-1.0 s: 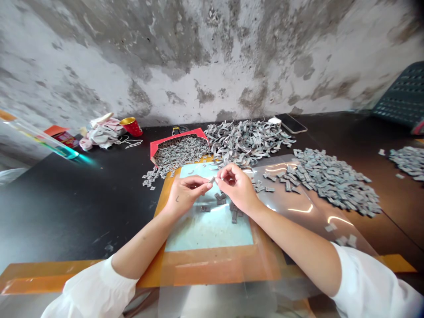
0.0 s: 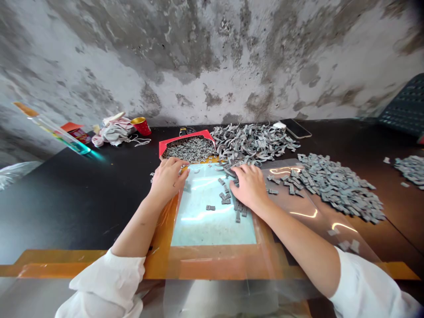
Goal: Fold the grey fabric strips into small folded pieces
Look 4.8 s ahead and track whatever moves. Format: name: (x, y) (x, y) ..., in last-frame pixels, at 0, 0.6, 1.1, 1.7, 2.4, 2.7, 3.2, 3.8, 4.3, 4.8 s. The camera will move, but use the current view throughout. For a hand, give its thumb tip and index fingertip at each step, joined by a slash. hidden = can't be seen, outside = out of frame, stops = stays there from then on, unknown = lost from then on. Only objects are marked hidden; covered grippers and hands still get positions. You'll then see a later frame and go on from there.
grey fabric strip: hidden (229, 179) (229, 175) (226, 173) (221, 179) (221, 177) (217, 182) (218, 182) stops
small grey fabric tab: hidden hidden hidden (202, 175) (215, 181) (215, 180) hidden hidden hidden hidden
left hand: (188, 170)/(189, 165) (179, 172)/(181, 169) (181, 172)/(178, 172) (202, 174)/(205, 174) (216, 183)/(213, 180) (215, 182)/(214, 179) (216, 182)/(220, 177) (216, 181)/(216, 179) stops
right hand: (232, 180)/(231, 171) (227, 180)/(227, 178) (228, 175)/(227, 175) (228, 172)/(228, 178) (224, 176)/(227, 188) (227, 172)/(227, 179) (218, 182)/(219, 182) (218, 181)/(219, 180) (224, 175)/(227, 177) (226, 179)/(225, 181)

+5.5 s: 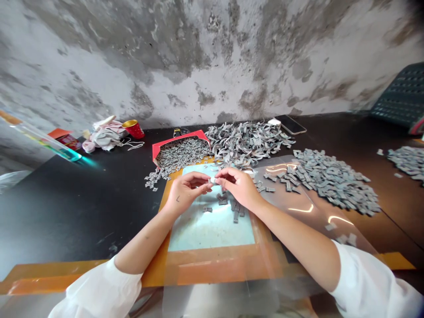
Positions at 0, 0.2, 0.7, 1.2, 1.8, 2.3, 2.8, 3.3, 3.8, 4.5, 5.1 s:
left hand: (212, 186)/(209, 179) (212, 185)/(209, 178) (212, 187)/(210, 180) (213, 189)/(214, 183) (207, 180)/(203, 171) (204, 184)/(205, 186) (211, 187)/(208, 183) (211, 188)/(210, 182) (211, 187)/(207, 178) (213, 186)/(208, 178) (207, 187)/(206, 180)
right hand: (216, 180)/(216, 180) (214, 185)/(214, 185) (216, 183)/(216, 184) (215, 185)/(215, 186) (215, 185)/(214, 180) (212, 190)/(210, 185) (212, 190)/(208, 184) (211, 193)/(207, 187) (215, 188)/(212, 184) (211, 189)/(211, 182) (218, 184)/(214, 182)

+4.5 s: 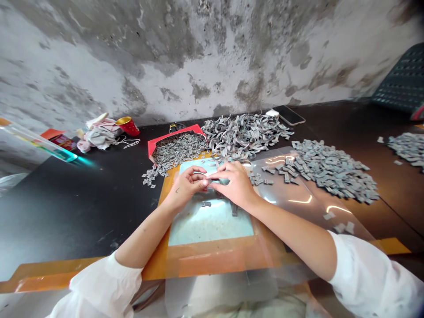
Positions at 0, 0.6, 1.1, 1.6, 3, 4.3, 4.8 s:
left hand: (210, 181)/(205, 173) (205, 182)/(204, 175) (210, 189)/(207, 183) (210, 184)/(205, 187) (209, 181)/(210, 185) (207, 180)/(206, 185) (210, 181)/(208, 184)

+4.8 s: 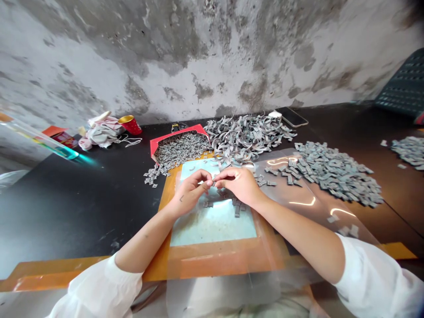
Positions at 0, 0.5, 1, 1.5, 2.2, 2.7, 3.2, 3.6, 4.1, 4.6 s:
left hand: (213, 181)/(211, 184) (215, 182)/(213, 187) (211, 175)/(207, 175) (211, 178)/(209, 179) (214, 181)/(210, 179) (213, 180)/(212, 178) (212, 180)/(209, 181) (212, 179)/(213, 178) (210, 177)/(208, 178) (216, 186)/(212, 188)
right hand: (216, 184)/(214, 182) (216, 184)/(212, 186) (214, 180)/(219, 166) (215, 179)/(227, 173) (217, 178)/(229, 176) (219, 174)/(230, 174) (218, 174)/(226, 174) (214, 177)/(215, 176) (214, 180)/(212, 177) (217, 180)/(219, 185)

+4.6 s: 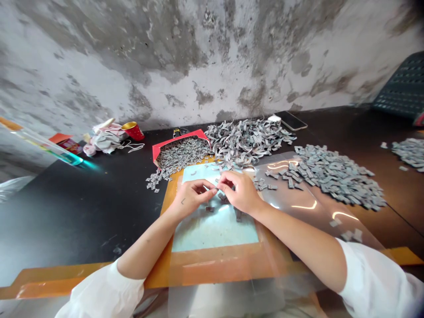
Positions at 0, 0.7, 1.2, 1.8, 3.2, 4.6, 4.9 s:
grey fabric strip: hidden hidden (235, 168) (223, 179) (212, 185) stops
small grey fabric tab: hidden (169, 173) (166, 177) (169, 177) (209, 186) hidden hidden
left hand: (217, 191)/(213, 193) (177, 172)/(174, 172) (171, 178)/(170, 175) (173, 178)/(173, 173) (209, 187)/(214, 182) (210, 185)/(209, 178) (204, 182)/(205, 179)
right hand: (218, 185)/(220, 190) (239, 174)/(236, 168) (239, 169)/(236, 168) (221, 179)/(217, 178) (215, 187)/(215, 190) (213, 189)/(213, 185) (214, 188)/(213, 184)

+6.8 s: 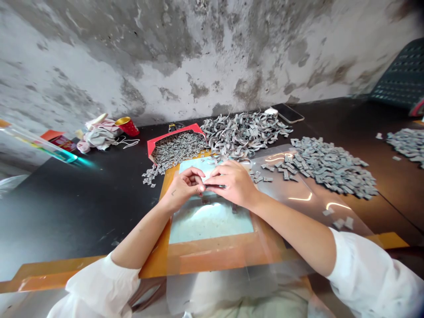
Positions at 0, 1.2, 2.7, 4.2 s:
right hand: (207, 188)/(203, 185) (207, 185)/(201, 172) (221, 180)/(218, 175) (211, 182)/(206, 179)

